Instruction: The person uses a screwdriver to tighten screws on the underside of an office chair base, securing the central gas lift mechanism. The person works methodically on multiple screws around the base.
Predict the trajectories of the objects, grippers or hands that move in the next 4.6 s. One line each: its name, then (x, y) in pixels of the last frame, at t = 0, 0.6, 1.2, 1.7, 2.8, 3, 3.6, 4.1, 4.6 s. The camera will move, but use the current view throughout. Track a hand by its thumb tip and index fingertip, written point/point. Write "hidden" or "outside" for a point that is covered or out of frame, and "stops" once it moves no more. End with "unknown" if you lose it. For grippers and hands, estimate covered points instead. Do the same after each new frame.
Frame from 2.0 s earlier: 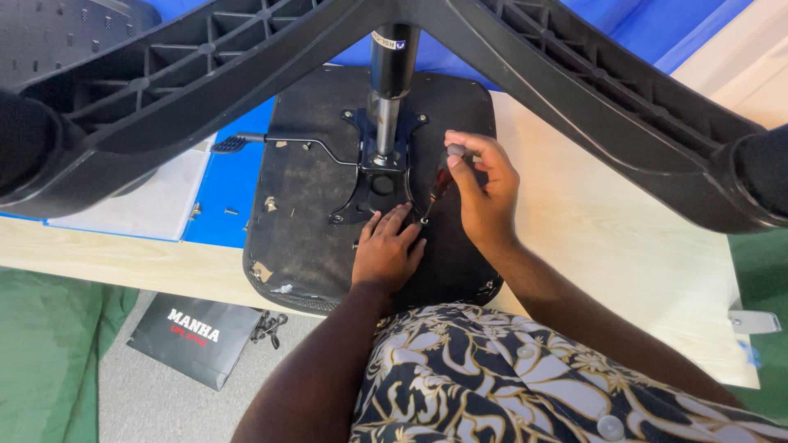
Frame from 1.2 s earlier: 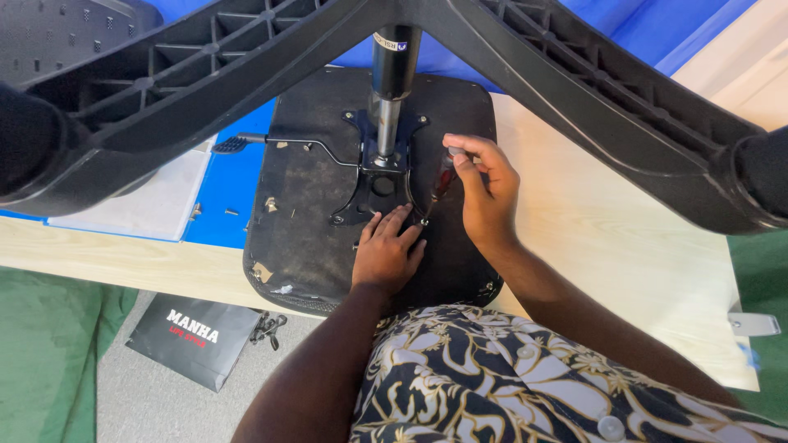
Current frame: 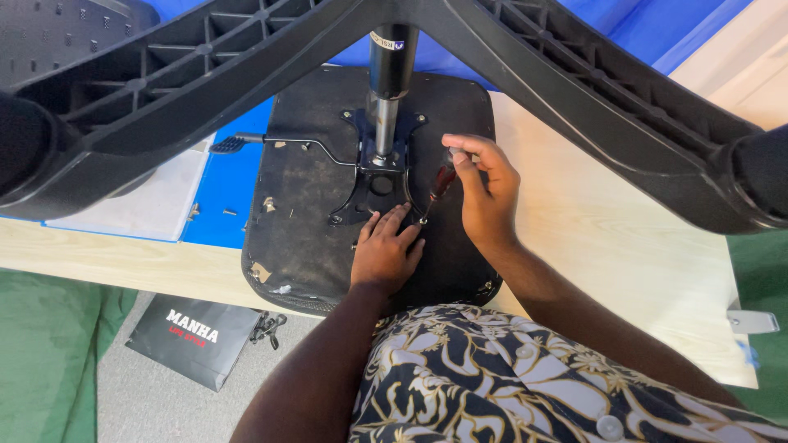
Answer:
right hand: (456, 154)/(450, 139) (453, 157)/(448, 142) (456, 156)/(447, 141) (452, 159)/(449, 138) (442, 163)/(444, 145) (455, 158)/(453, 137) (449, 162)/(449, 141) (435, 166)/(443, 146) (444, 161)/(447, 139)

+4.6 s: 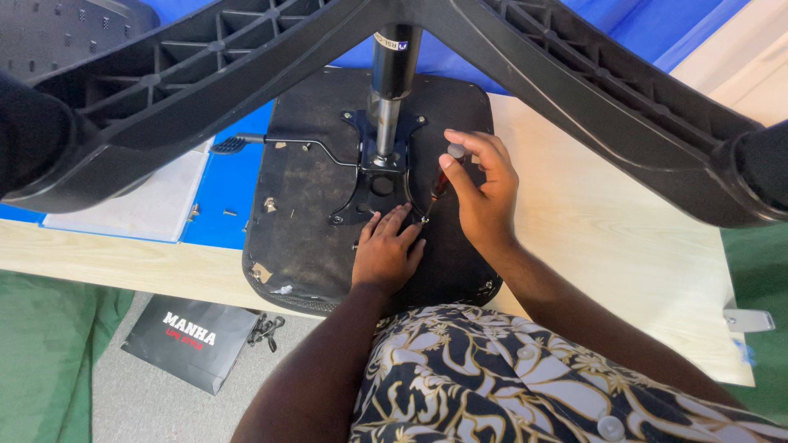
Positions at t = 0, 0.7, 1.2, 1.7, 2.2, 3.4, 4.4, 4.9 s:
right hand: (445, 160)/(448, 139) (438, 162)/(441, 145) (450, 158)/(445, 143) (462, 152)/(451, 135) (454, 155)/(454, 134) (443, 161)/(446, 142) (454, 155)/(447, 140) (461, 156)/(451, 138)

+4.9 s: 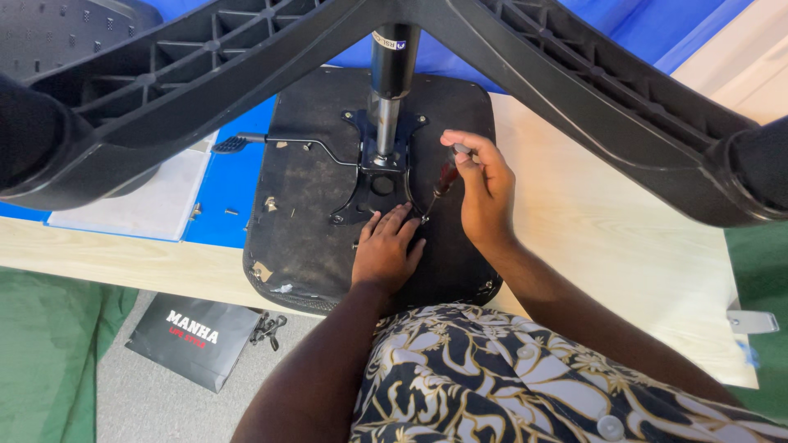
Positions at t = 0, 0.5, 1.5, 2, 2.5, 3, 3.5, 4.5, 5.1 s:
right hand: (460, 154)/(450, 137) (458, 155)/(452, 133) (442, 160)/(447, 138) (443, 160)/(446, 141) (452, 157)/(449, 140) (454, 159)/(446, 137) (458, 157)/(450, 135) (447, 158)/(449, 135) (448, 158)/(447, 136)

